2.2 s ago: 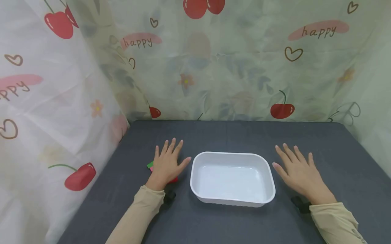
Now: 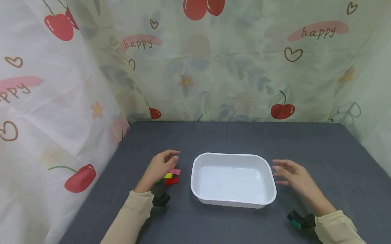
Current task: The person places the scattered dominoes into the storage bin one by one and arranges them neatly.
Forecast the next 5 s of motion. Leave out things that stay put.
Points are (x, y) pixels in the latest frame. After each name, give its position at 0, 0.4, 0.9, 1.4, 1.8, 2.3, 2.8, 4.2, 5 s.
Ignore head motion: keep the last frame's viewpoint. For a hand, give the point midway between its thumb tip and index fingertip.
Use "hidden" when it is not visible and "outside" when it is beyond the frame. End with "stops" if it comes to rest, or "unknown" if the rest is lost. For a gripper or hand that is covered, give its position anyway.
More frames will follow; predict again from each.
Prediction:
left hand: (180, 155) (173, 155) (167, 160) (168, 168) (169, 172) (171, 176) (172, 179) (174, 180) (175, 181)
right hand: (270, 162) (268, 164) (266, 167) stops

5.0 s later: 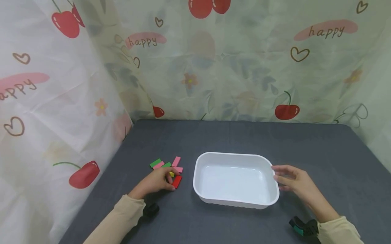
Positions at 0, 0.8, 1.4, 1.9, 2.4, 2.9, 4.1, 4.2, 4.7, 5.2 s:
red domino: (177, 182) (176, 175) (183, 165) (207, 160) (232, 166) (244, 173) (250, 184) stops
left hand: (178, 180) (178, 173) (185, 163) (206, 159) (230, 165) (242, 173) (246, 183) (246, 184) stops

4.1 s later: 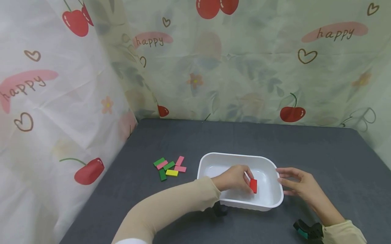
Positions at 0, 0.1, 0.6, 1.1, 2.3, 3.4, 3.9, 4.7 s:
red domino: (254, 186) (253, 186) (254, 189) (254, 189) (259, 189) stops

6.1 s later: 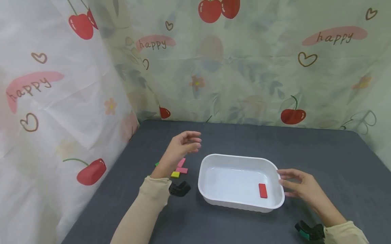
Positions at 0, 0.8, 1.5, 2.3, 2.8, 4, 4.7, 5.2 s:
green domino: (157, 164) (157, 164) (157, 164) (162, 163) (164, 161) (162, 159) (165, 155) (179, 152)
left hand: (200, 139) (163, 144) (161, 156) (161, 162) (163, 161) (164, 158) (167, 153) (181, 150)

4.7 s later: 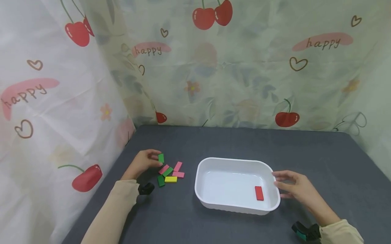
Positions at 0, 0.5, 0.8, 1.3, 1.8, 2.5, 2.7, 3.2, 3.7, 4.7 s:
green domino: (161, 159) (175, 155) (187, 157) (206, 166) (218, 175) (232, 188) (234, 189) (235, 192) stops
left hand: (164, 157) (177, 154) (188, 156) (205, 164) (217, 173) (230, 186) (232, 188) stops

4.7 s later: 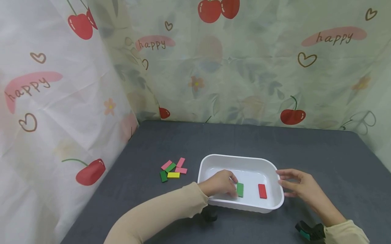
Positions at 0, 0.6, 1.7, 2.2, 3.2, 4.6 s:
green domino: (240, 190) (244, 191) (250, 192) (252, 192) (255, 191) (256, 190)
left hand: (234, 188) (239, 189) (244, 190) (247, 191) (249, 191) (247, 184)

